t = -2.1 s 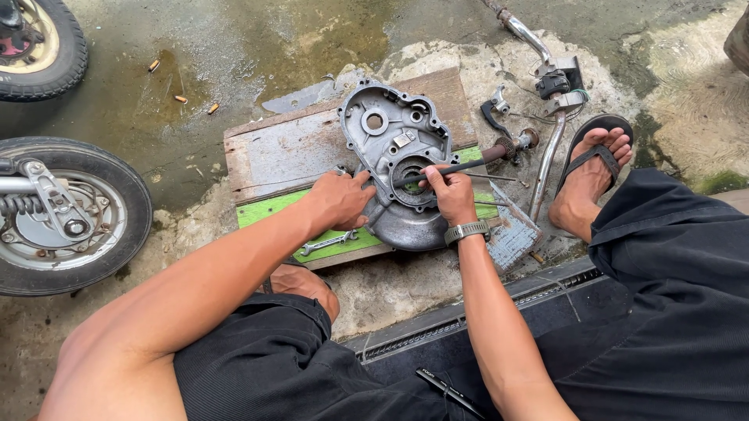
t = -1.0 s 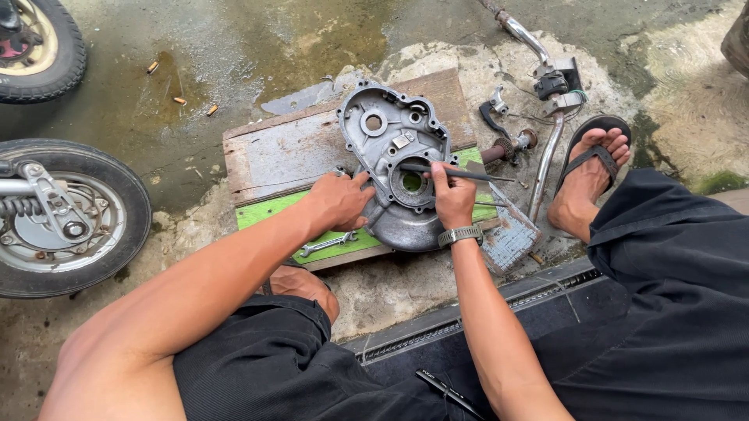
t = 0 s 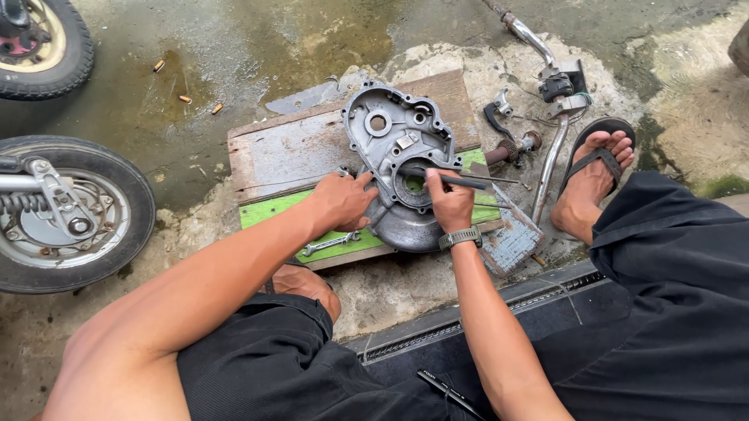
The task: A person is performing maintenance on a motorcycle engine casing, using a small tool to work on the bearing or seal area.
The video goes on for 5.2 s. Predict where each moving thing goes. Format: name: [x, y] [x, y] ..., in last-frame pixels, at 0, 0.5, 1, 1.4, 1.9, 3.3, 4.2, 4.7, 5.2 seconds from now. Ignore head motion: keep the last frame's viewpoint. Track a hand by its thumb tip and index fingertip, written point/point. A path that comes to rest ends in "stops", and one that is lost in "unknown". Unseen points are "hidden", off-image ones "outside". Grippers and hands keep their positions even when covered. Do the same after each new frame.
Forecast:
dark flat metal scraper tool: [442, 178] [450, 175] [453, 175] [445, 178] [449, 175] [455, 176] [462, 180] [467, 184] [470, 183]
right hand: [430, 170]/[428, 173] [438, 167]/[433, 164] [443, 166]/[440, 166] [433, 167]/[431, 176] [439, 166]/[434, 178] [448, 167]/[443, 176] [454, 172]/[447, 182] [462, 178]/[454, 189] [465, 176]/[455, 186]

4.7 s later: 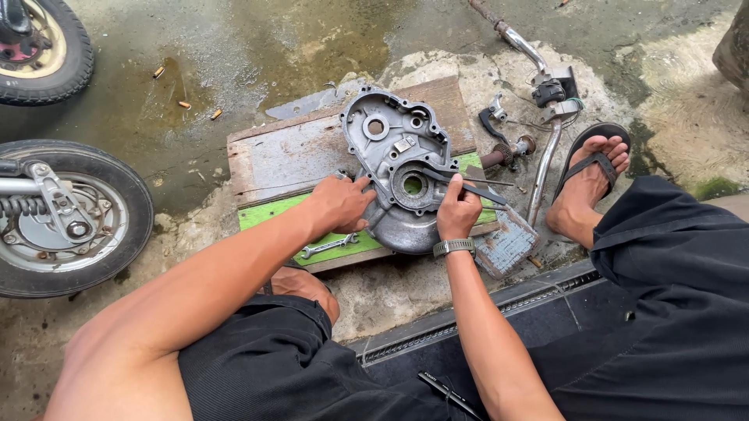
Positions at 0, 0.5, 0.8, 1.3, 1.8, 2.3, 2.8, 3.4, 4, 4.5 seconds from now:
right hand: [459, 180]/[451, 191] [462, 178]/[451, 188] [461, 175]/[449, 177] [464, 173]/[453, 178] [463, 175]/[451, 181] [459, 176]/[449, 184] [447, 176]/[440, 183] [445, 183]/[440, 187] [440, 184]/[436, 189] [452, 183]/[444, 189]

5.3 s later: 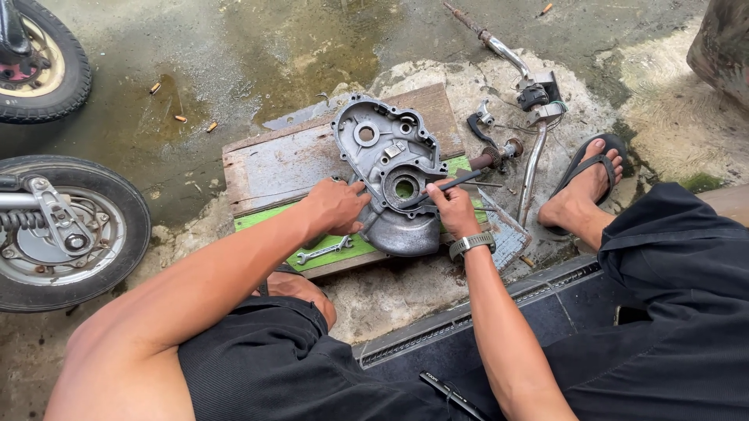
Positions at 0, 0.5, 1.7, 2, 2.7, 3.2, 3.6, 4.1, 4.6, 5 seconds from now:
dark flat metal scraper tool: [441, 188] [447, 187] [463, 187] [465, 187] stops
right hand: [427, 187]/[425, 192] [437, 188]/[431, 195] [455, 186]/[448, 194] [458, 185]/[452, 196] [460, 182]/[452, 189] [458, 182]/[450, 183] [461, 182]/[453, 180] [460, 181]/[455, 177] [464, 181]/[458, 178] [462, 181]/[453, 181]

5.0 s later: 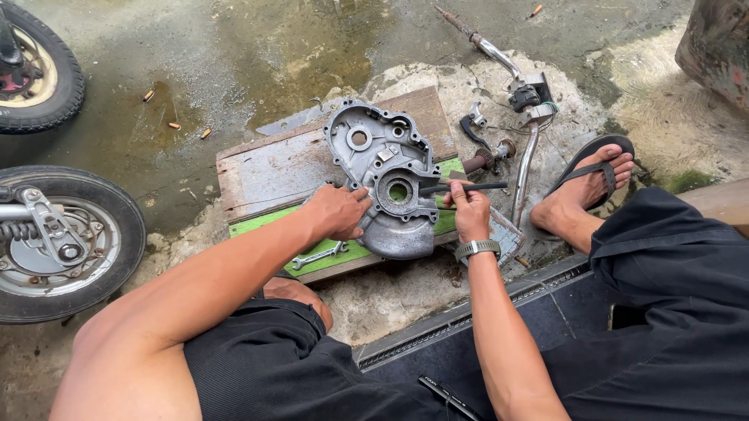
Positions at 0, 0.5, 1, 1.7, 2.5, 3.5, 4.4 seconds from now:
dark flat metal scraper tool: [463, 188] [464, 188] [463, 187] [463, 189] [407, 179] [464, 196] [443, 179]
left hand: [361, 235]/[369, 202] [361, 234]/[369, 203] [360, 235]/[367, 204] [359, 235]/[366, 205] [379, 196]/[382, 148] [428, 205]/[428, 191] [410, 186]/[409, 172]
right hand: [455, 183]/[446, 183] [457, 181]/[447, 184] [456, 181]/[447, 184] [455, 182]/[446, 185] [395, 175]/[390, 173] [636, 370]/[640, 316] outside

